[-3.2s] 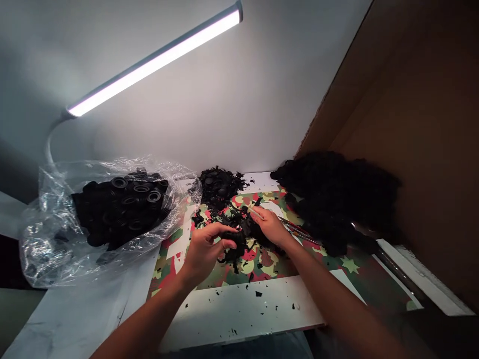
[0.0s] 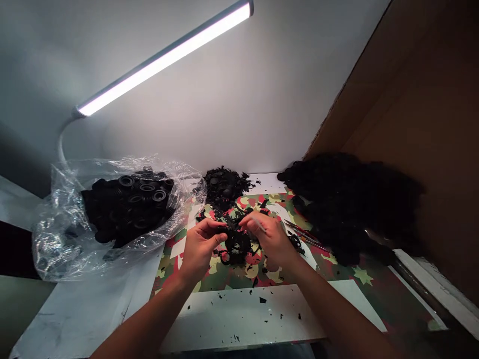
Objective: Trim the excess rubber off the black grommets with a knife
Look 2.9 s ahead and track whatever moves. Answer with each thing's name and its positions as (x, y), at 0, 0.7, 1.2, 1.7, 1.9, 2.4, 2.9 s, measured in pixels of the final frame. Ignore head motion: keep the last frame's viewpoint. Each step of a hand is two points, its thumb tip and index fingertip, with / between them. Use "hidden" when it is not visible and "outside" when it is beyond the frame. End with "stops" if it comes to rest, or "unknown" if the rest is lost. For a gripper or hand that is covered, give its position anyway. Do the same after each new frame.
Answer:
white-handled knife: (259, 226) (210, 316) (292, 233) (269, 247) (269, 248) (265, 242) (276, 250)
black rubber grommet: (231, 231) (206, 216) (225, 230) (224, 235) (224, 236) (228, 239) (228, 233)
left hand: (230, 234)/(225, 228) (215, 213)/(208, 213) (225, 233)/(221, 227) (230, 240)/(221, 233) (230, 241)/(222, 235) (229, 241)/(223, 238) (227, 236)/(226, 230)
right hand: (247, 219)/(243, 230) (220, 278)/(229, 285) (256, 219)/(244, 225) (234, 237)/(236, 244) (235, 237)/(237, 245) (246, 224)/(243, 229) (240, 238)/(241, 245)

